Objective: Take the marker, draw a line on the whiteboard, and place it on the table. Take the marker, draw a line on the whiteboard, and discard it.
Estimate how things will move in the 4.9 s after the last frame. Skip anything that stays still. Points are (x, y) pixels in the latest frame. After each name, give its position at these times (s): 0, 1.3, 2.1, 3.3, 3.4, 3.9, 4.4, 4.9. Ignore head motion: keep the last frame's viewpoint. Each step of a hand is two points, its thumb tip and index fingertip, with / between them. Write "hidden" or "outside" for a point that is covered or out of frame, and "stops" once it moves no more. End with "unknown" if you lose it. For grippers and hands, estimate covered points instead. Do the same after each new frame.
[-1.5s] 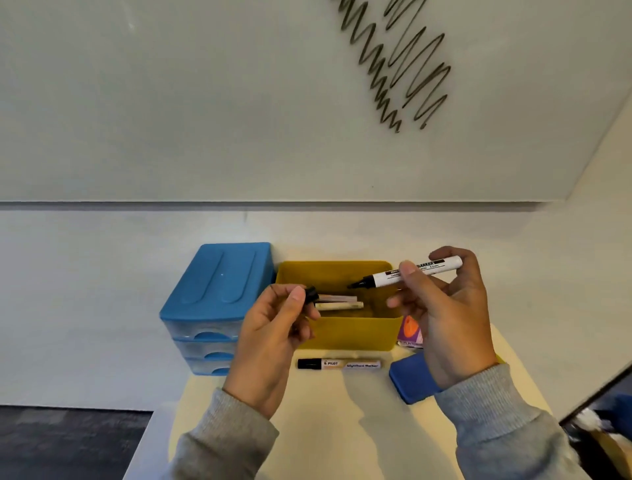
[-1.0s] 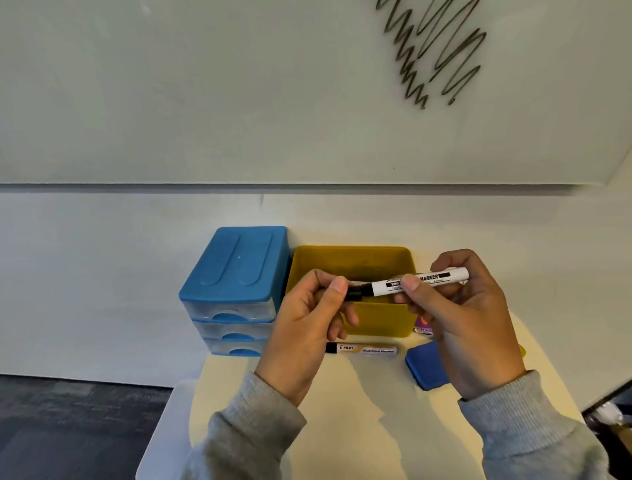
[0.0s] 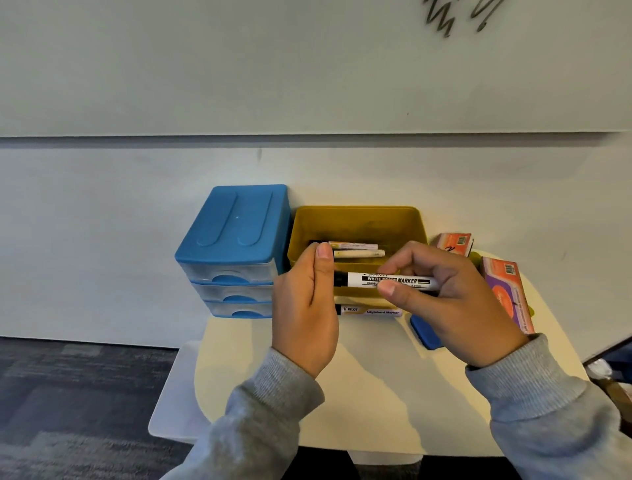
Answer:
white marker with black label: (380, 281) (356, 320) (364, 314) stops
white marker with yellow logo: (351, 254) (351, 254) (351, 254) (355, 273) (366, 282) (411, 268) (376, 300) (370, 299)
left hand: (329, 248)/(353, 262) (340, 308)/(335, 316) (333, 330)/(334, 312) (335, 319)/(338, 299) (325, 307)/(314, 277) (376, 289)/(369, 295) (360, 307)/(348, 302) (353, 298)/(331, 316)
right hand: (377, 280)/(378, 279) (358, 324)/(355, 322) (351, 235)/(348, 231) (370, 281)/(366, 283) (380, 286)/(374, 289) (409, 264)/(400, 265) (367, 310)/(371, 304) (369, 302)/(381, 291)

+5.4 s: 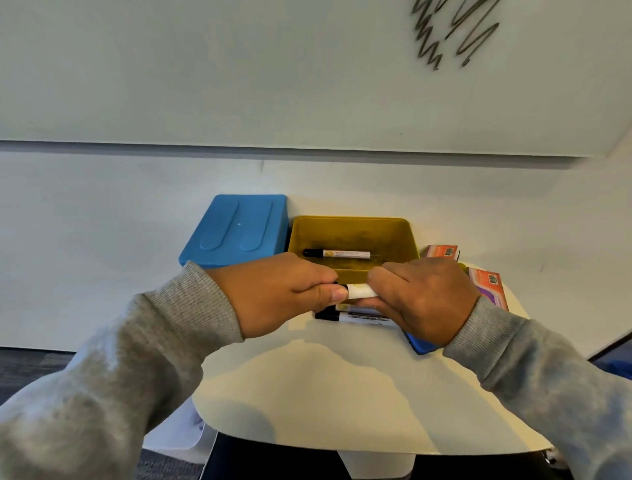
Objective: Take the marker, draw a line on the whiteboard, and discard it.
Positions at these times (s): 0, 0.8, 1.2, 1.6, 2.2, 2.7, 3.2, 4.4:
white marker with yellow logo: (363, 291) (385, 280) (447, 250) (408, 230) (448, 168) (434, 90) outside outside
left hand: (347, 287)/(331, 308) (383, 295)/(364, 299) (328, 249)/(302, 272) (336, 251)/(313, 261) (316, 210)/(304, 229) (312, 71)/(282, 107) outside outside
right hand: (361, 294)/(370, 284) (366, 260)/(382, 273) (432, 237)/(446, 256) (406, 240)/(398, 220) (432, 163)/(435, 155) (422, 84)/(419, 97) outside outside

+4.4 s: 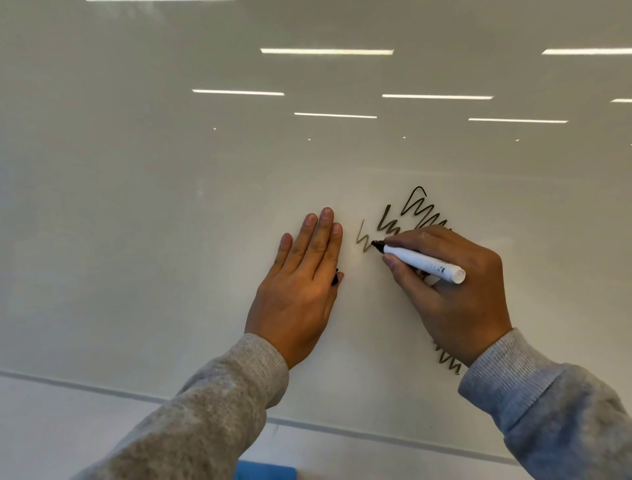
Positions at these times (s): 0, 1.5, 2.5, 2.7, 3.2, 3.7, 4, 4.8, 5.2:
white marker with yellow logo: (419, 261) (451, 322) (480, 382) (485, 387) (495, 404) (416, 271) (378, 254) (406, 326) (427, 341)
left hand: (332, 272)/(329, 226) (328, 275)/(326, 230) (330, 279)/(327, 232) (329, 281)/(327, 233) (331, 281)/(327, 233) (331, 282)/(326, 234) (324, 284)/(319, 237) stops
right hand: (391, 256)/(389, 239) (418, 314)/(412, 302) (450, 367)/(436, 354) (454, 372)/(438, 362) (461, 390)/(449, 381) (390, 265)/(386, 253) (356, 250)/(351, 242) (381, 317)/(373, 305) (401, 330)/(390, 320)

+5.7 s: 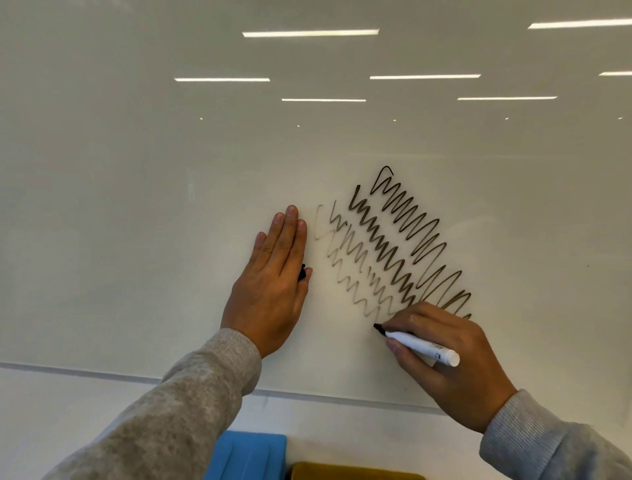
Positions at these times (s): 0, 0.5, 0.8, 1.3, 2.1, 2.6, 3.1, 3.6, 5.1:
white marker with yellow logo: (418, 344) (445, 360) (454, 353) (424, 297) (420, 331) (431, 312) (457, 356) (427, 419) (365, 452)
left hand: (303, 268)/(295, 222) (303, 269)/(296, 223) (303, 270)/(295, 224) (302, 270)/(294, 224) (301, 274)/(295, 227) (300, 275)/(293, 231) (304, 352)/(314, 333) (333, 448)/(360, 431) (308, 419)/(325, 446)
right hand: (394, 334)/(383, 321) (421, 347)/(405, 338) (429, 342)/(414, 333) (400, 292)/(391, 280) (395, 323)/(387, 319) (402, 308)/(398, 303) (427, 365)/(483, 321) (425, 409)/(445, 391) (375, 440)/(374, 452)

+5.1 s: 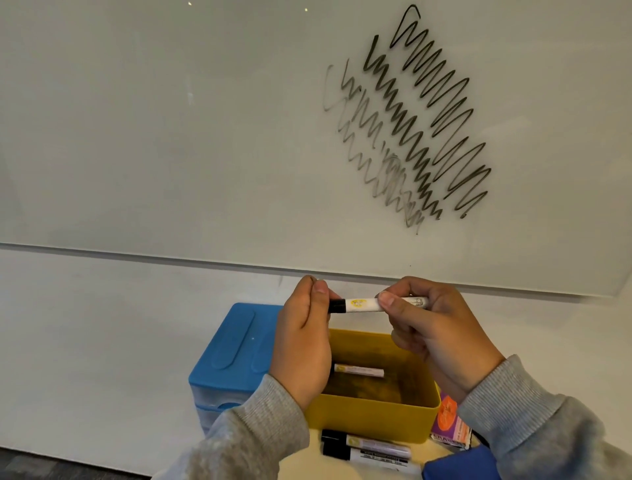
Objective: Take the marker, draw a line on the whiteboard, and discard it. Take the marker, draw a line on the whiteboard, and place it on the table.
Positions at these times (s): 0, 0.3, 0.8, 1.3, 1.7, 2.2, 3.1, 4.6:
white marker with yellow logo: (370, 305) (357, 309) (240, 316) (114, 472) outside outside hidden hidden
lavender marker with barcode: (353, 370) (353, 370) (353, 370) (353, 370) (353, 370) (353, 370) (353, 377) (430, 276)
left hand: (319, 281)/(334, 303) (326, 293)/(331, 299) (229, 297)/(245, 306) (152, 439)/(132, 458) outside/(112, 471) (146, 453)/(137, 434) (344, 361)/(342, 359) (399, 297)/(384, 307)
right hand: (380, 298)/(378, 307) (372, 303)/(365, 313) (269, 318)/(263, 321) (228, 367)/(231, 346) (231, 365)/(233, 343) (232, 365)/(234, 340) (363, 377)/(369, 377) (400, 271)/(393, 285)

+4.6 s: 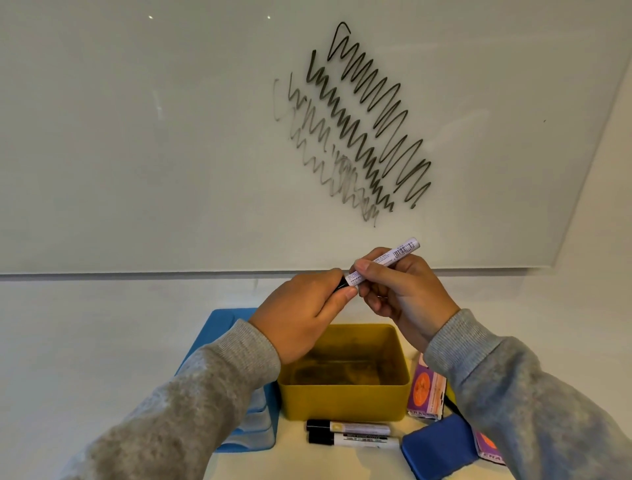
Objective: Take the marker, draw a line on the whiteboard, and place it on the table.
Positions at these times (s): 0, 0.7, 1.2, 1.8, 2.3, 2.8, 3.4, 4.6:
lavender marker with barcode: (379, 263) (388, 247) (399, 234) (443, 152) (421, 57) outside (425, 19) (457, 53)
left hand: (355, 285)/(348, 297) (362, 273)/(345, 289) (372, 269)/(358, 287) (303, 221)/(278, 260) (279, 89)/(286, 85) (283, 61)/(266, 13) (282, 70)/(262, 19) (285, 79)/(263, 24)
right hand: (357, 262)/(352, 275) (365, 239)/(359, 261) (378, 233)/(372, 253) (420, 152)/(422, 170) (390, 74)/(384, 73) outside (399, 25)/(397, 14) (428, 60)/(426, 46)

